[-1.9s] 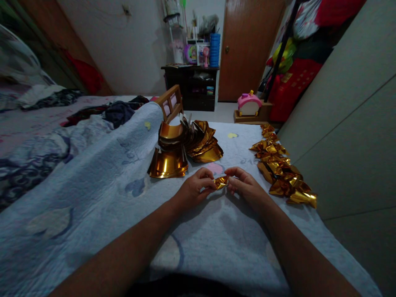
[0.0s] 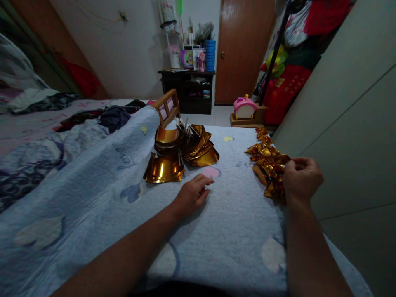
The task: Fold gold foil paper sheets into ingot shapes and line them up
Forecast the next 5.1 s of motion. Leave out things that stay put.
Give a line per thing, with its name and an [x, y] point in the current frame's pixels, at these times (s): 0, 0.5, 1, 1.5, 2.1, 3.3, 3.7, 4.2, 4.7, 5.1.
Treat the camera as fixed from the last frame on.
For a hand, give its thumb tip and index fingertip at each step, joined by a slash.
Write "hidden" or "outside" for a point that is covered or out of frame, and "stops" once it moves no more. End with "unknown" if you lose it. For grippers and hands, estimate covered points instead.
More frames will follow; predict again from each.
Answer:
gold foil sheet: [165, 168] [165, 168] [165, 168] [165, 168] [165, 168] [166, 164] [166, 162] [179, 152] [217, 184] [225, 188]
left hand: [207, 191]/[214, 184] [206, 188]/[212, 184] [203, 184]/[206, 176] [204, 183]/[205, 170] [177, 169]/[178, 158] [176, 167]/[176, 166] [179, 164]/[178, 168] [178, 162]/[176, 162] [216, 195]/[218, 201] [212, 199]/[218, 205]
right hand: [291, 164]/[292, 162] [264, 164]/[263, 160] [238, 175]/[235, 175] [237, 176]/[234, 177] [235, 177]/[233, 178] [235, 178]/[232, 180] [235, 178]/[232, 180] [235, 178]/[233, 180] [229, 177]/[228, 169] [231, 180]/[230, 172]

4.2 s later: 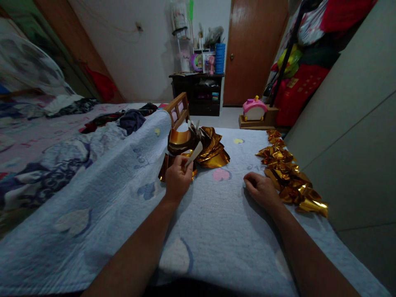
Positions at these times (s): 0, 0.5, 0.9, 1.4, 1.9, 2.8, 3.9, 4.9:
gold foil sheet: [194, 154] [231, 186] [238, 190] [239, 200] [236, 210] [240, 214] [233, 178] [227, 198]
left hand: [191, 163]/[189, 164] [228, 197]/[230, 203] [224, 201]/[229, 207] [229, 198]/[233, 195] [223, 190]/[228, 187] [232, 203]/[229, 196] [220, 186]/[227, 185] [222, 204]/[222, 208]
right hand: [246, 181]/[244, 183] [241, 180]/[239, 172] [243, 183]/[242, 175] [241, 182]/[243, 185] [231, 193]/[233, 194] [233, 184]/[233, 188] [245, 181]/[241, 180] [233, 207]/[232, 206]

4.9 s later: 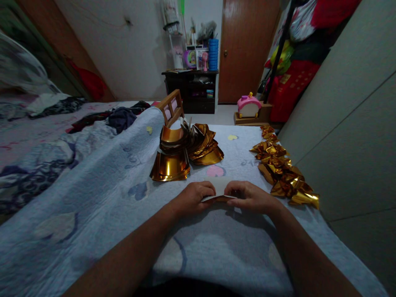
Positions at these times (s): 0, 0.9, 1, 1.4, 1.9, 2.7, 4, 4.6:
left hand: [216, 201]/[216, 205] [212, 190]/[210, 191] [212, 190]/[210, 191] [212, 192]/[214, 184] [213, 192]/[215, 183] [213, 194]/[216, 186] [218, 190]/[215, 188] [217, 186]/[214, 186]
right hand: [226, 203]/[226, 202] [226, 189]/[225, 191] [226, 189]/[225, 191] [226, 188]/[222, 183] [226, 188]/[223, 182] [227, 190]/[223, 184] [223, 184]/[227, 188] [227, 180]/[230, 184]

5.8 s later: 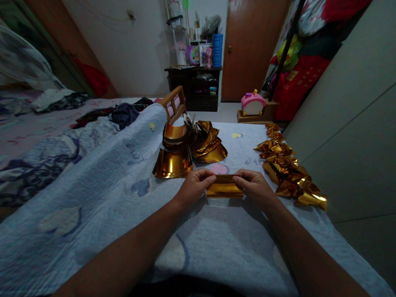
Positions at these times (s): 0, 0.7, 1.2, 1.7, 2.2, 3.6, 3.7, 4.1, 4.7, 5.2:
gold foil sheet: [225, 186] [224, 186] [223, 192] [222, 192] [226, 192] [215, 196] [215, 195] [217, 195] [222, 193] [223, 193]
left hand: [218, 178]/[217, 181] [218, 178]/[216, 181] [214, 186]/[216, 184] [214, 184]/[217, 184] [222, 195]/[221, 195] [216, 206]/[223, 190] [215, 208]/[223, 189] stops
right hand: [232, 178]/[234, 184] [231, 178]/[233, 184] [229, 185]/[230, 183] [229, 185]/[229, 179] [230, 184]/[230, 181] [218, 196]/[220, 191] [216, 197]/[220, 191] [216, 200]/[222, 190] [232, 199]/[228, 173] [240, 192]/[231, 170]

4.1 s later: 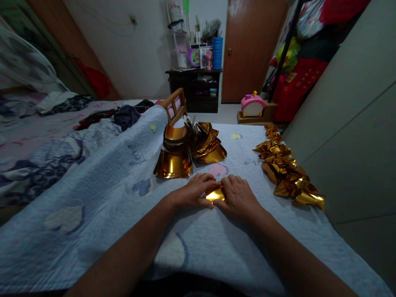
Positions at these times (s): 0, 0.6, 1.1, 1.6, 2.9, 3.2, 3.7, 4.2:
gold foil sheet: [216, 195] [222, 193] [222, 193] [218, 194] [219, 175] [217, 182] stops
left hand: [214, 208]/[222, 189] [214, 208]/[221, 189] [212, 207]/[221, 190] [215, 212]/[221, 188] [213, 182]/[217, 182] [213, 190]/[216, 189] [210, 193]/[211, 195] [214, 192]/[214, 195]
right hand: [215, 199]/[221, 190] [231, 199]/[227, 173] [239, 192]/[230, 170] [226, 205]/[224, 196] [231, 183]/[221, 180] [227, 188]/[220, 187] [226, 192]/[222, 191] [225, 190]/[222, 194]

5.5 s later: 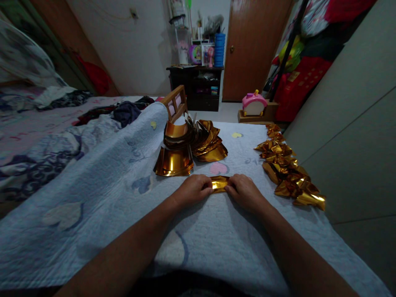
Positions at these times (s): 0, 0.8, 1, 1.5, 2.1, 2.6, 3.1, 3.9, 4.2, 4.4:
left hand: [211, 189]/[211, 192] [209, 190]/[212, 191] [209, 190]/[211, 191] [208, 189]/[213, 190] [210, 191]/[212, 192] [210, 192]/[207, 191] [209, 192]/[207, 191] [206, 192]/[207, 193] [211, 198]/[207, 191] [213, 197]/[215, 188]
right hand: [227, 186]/[229, 189] [227, 185]/[230, 188] [226, 185]/[230, 188] [226, 184]/[230, 188] [226, 186]/[223, 190] [213, 188]/[222, 185] [227, 186]/[232, 178] [229, 187]/[227, 189] [217, 191]/[218, 190] [218, 188]/[216, 187]

